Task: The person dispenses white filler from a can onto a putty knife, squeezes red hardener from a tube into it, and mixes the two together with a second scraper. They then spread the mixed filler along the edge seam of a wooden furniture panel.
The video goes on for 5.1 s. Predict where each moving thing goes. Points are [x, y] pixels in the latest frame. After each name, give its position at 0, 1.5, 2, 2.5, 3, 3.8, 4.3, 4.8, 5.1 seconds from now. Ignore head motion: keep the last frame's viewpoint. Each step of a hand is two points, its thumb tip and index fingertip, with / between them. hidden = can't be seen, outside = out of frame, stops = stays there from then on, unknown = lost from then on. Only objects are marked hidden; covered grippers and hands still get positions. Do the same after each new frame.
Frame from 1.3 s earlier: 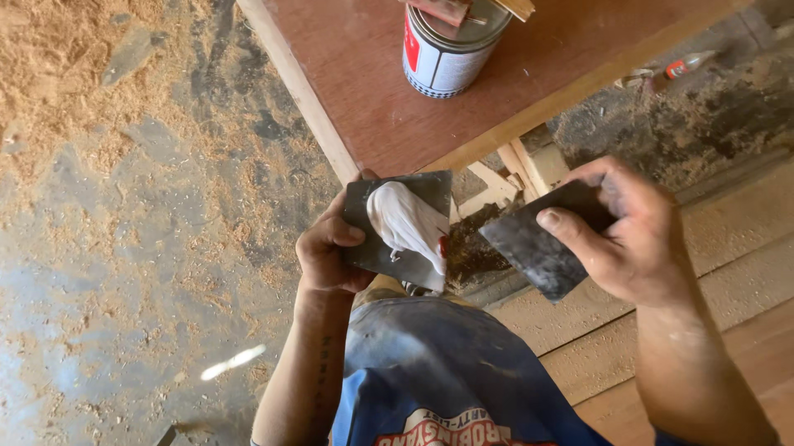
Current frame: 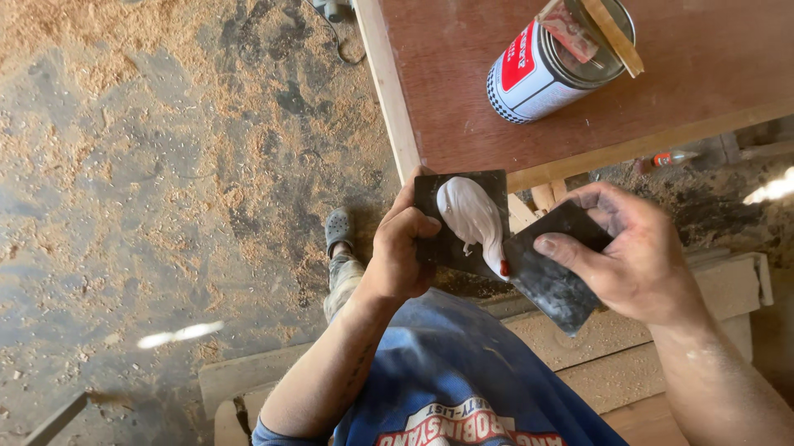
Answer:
metal putty knife blade with filler: [462, 223] [450, 251] [454, 258] [443, 257] [441, 272] [440, 263] stops
dark metal scraper blade: [558, 264] [530, 254] [499, 278] [506, 276] [518, 268] [491, 312] [474, 295] [499, 278] [517, 295]
left hand: [426, 221]/[451, 162] [413, 266]/[442, 193] [414, 261]/[420, 187] [406, 270]/[411, 202] [398, 288]/[432, 212] [404, 270]/[415, 197] stops
right hand: [546, 246]/[554, 219] [565, 255]/[528, 246] [534, 279]/[493, 269] [524, 274]/[495, 268] [549, 276]/[530, 249] [520, 323]/[480, 314] [509, 315]/[473, 302] [524, 285]/[495, 273] [542, 304]/[517, 282]

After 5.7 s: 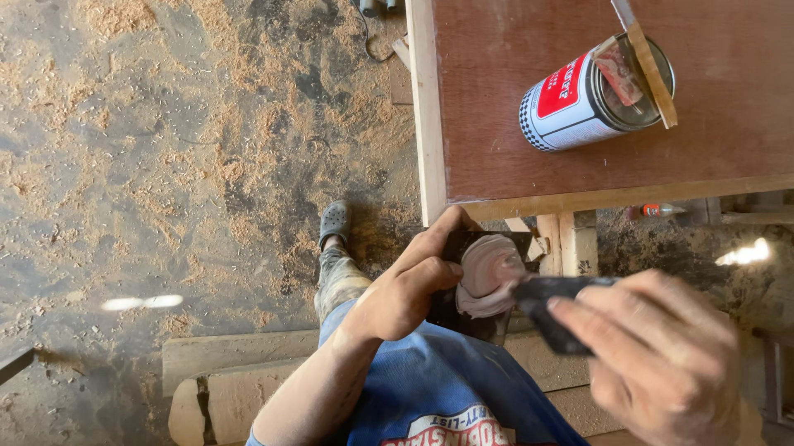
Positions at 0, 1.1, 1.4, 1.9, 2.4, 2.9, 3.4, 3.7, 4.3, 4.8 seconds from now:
metal putty knife blade with filler: [481, 280] [451, 269] [454, 272] [451, 244] [464, 250] [454, 232] [461, 239] [454, 232] [471, 260] [459, 248]
dark metal scraper blade: [561, 310] [574, 316] [585, 305] [554, 315] [540, 289] [557, 253] [525, 301] [542, 310] [575, 265] [552, 287]
left hand: [445, 274]/[460, 228] [402, 252]/[444, 215] [403, 237]/[443, 218] [405, 222]/[445, 198] [422, 225]/[455, 203] [418, 224]/[433, 189] [425, 229]/[437, 200] [412, 222]/[426, 197] [433, 240]/[467, 220] [430, 230]/[446, 217]
right hand: [585, 317]/[557, 300] [613, 335]/[586, 300] [597, 385]/[588, 302] [562, 393]/[554, 324] [541, 276]/[530, 253] [567, 264]/[582, 247] [535, 312]/[553, 300] [554, 317]/[556, 308] [574, 259]/[585, 237] [549, 284]/[547, 265]

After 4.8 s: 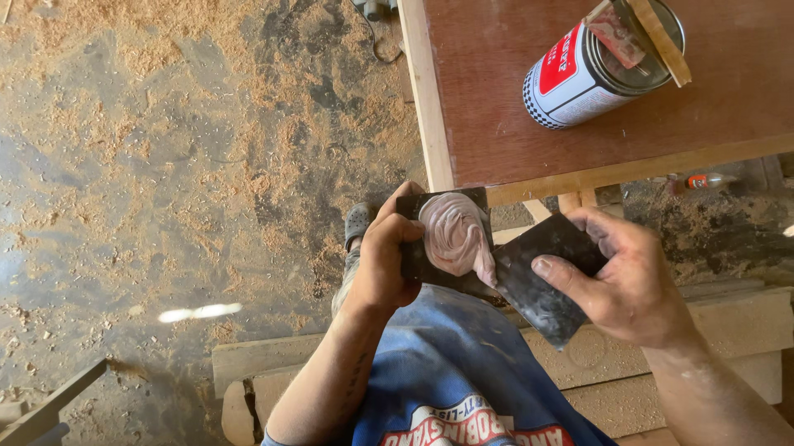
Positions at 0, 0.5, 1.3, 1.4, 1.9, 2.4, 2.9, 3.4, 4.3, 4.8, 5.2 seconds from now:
metal putty knife blade with filler: [447, 240] [461, 257] [456, 262] [454, 262] [454, 247] [461, 257] [450, 256] [452, 265] [454, 269] [456, 278] [460, 273]
dark metal scraper blade: [548, 275] [535, 252] [511, 316] [522, 291] [503, 309] [512, 258] [511, 272] [521, 251] [493, 302] [519, 268] [516, 314]
left hand: [414, 224]/[430, 210] [426, 254]/[457, 206] [420, 250]/[441, 212] [419, 250]/[436, 207] [432, 243]/[435, 217] [433, 253]/[439, 213] [429, 259]/[426, 244] [428, 268]/[424, 250] [426, 254]/[436, 226] [430, 275]/[433, 262] [430, 264]/[434, 234]
right hand: [543, 272]/[542, 251] [556, 275]/[536, 260] [542, 314]/[511, 296] [551, 302]/[522, 286] [541, 319]/[513, 298] [537, 283]/[510, 270] [531, 291]/[506, 273] [562, 276]/[549, 261] [526, 319]/[500, 298] [544, 284]/[530, 262] [540, 321]/[515, 299]

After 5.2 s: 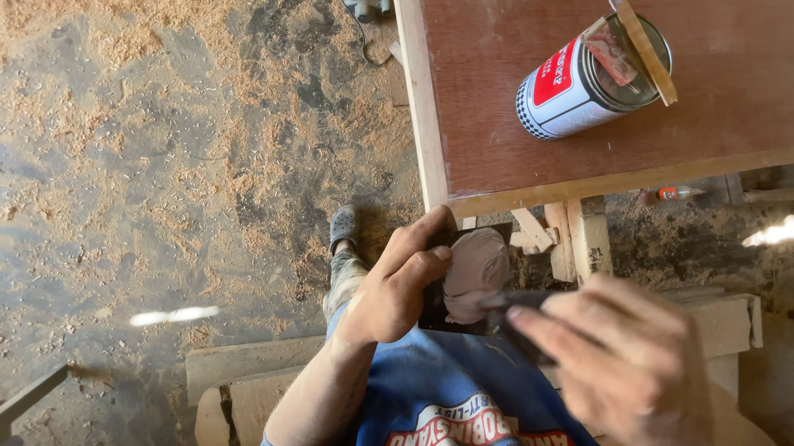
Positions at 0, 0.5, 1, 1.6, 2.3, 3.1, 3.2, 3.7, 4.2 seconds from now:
metal putty knife blade with filler: [468, 278] [468, 278] [454, 270] [448, 269] [436, 253] [451, 233] [448, 224] [463, 221] [463, 239]
dark metal scraper blade: [527, 317] [516, 307] [516, 308] [513, 326] [522, 278] [531, 290] [531, 285] [528, 273] [620, 245]
left hand: [438, 268]/[443, 239] [439, 264]/[444, 243] [425, 247]/[436, 252] [417, 266]/[425, 250] [398, 210]/[420, 209] [416, 198]/[432, 193] [407, 196]/[424, 186] [418, 203]/[423, 202] [425, 216]/[442, 202]
right hand: [549, 324]/[527, 303] [546, 319]/[515, 300] [529, 305]/[506, 294] [542, 336]/[512, 316] [496, 320]/[510, 286] [536, 280]/[524, 254] [537, 275]/[533, 248] [539, 285]/[550, 269] [626, 243]/[632, 229]

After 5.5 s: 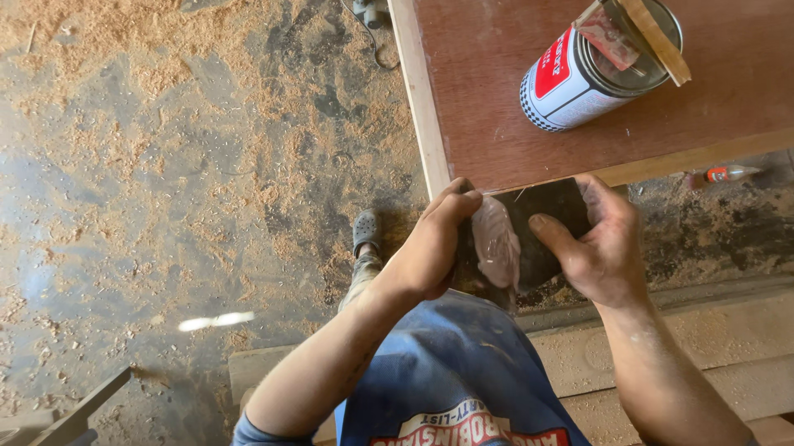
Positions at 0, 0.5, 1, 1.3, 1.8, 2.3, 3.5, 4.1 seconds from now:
metal putty knife blade with filler: [484, 245] [466, 242] [445, 241] [464, 210] [560, 190] [509, 184] [483, 186] [475, 201]
dark metal scraper blade: [541, 230] [510, 232] [489, 251] [637, 263] [685, 273] [585, 221] [569, 193] [563, 216]
left hand: [476, 187]/[494, 193] [464, 186]/[493, 224] [444, 185]/[460, 213] [446, 165]/[466, 183] [504, 169]/[538, 143] [468, 169]/[504, 142] [443, 203]/[449, 176] [431, 219]/[429, 187]
right hand: [536, 218]/[542, 193] [501, 227]/[503, 209] [481, 244]/[481, 224] [646, 266]/[648, 255] [692, 288]/[750, 309] [579, 244]/[597, 241] [589, 202]/[604, 223] [570, 228]/[593, 247]

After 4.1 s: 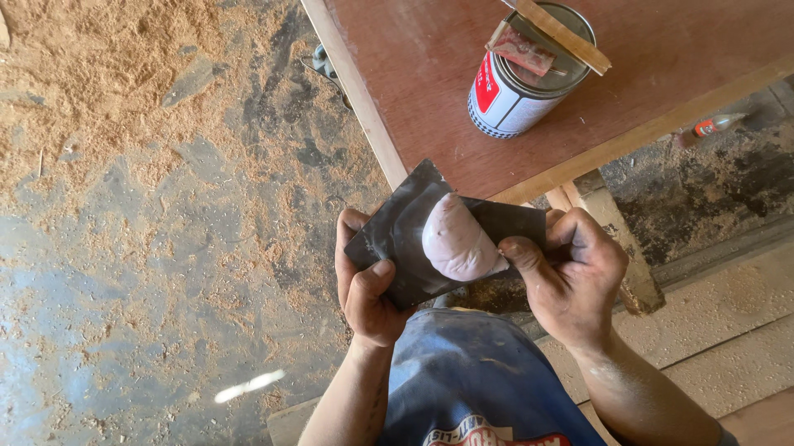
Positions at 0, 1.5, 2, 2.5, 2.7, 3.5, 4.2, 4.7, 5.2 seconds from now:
metal putty knife blade with filler: [419, 238] [423, 243] [412, 266] [436, 283] [442, 277] [443, 262] [426, 278] [413, 276] [418, 279]
dark metal scraper blade: [506, 232] [513, 286] [580, 260] [548, 268] [543, 281] [534, 284] [493, 279] [471, 307] [465, 282]
left hand: [381, 265]/[376, 235] [385, 256]/[384, 229] [368, 258]/[397, 225] [395, 259]/[431, 239] [407, 250]/[442, 241] [414, 244]/[445, 241] [398, 273]/[418, 242] [383, 269]/[405, 228] [382, 273]/[400, 217]
right hand: [512, 243]/[543, 254] [527, 302]/[519, 300] [589, 247]/[599, 239] [547, 265]/[542, 238] [539, 276]/[534, 256] [528, 273]/[520, 261] [524, 286]/[495, 278] [496, 340]/[465, 315] [487, 293]/[460, 282]

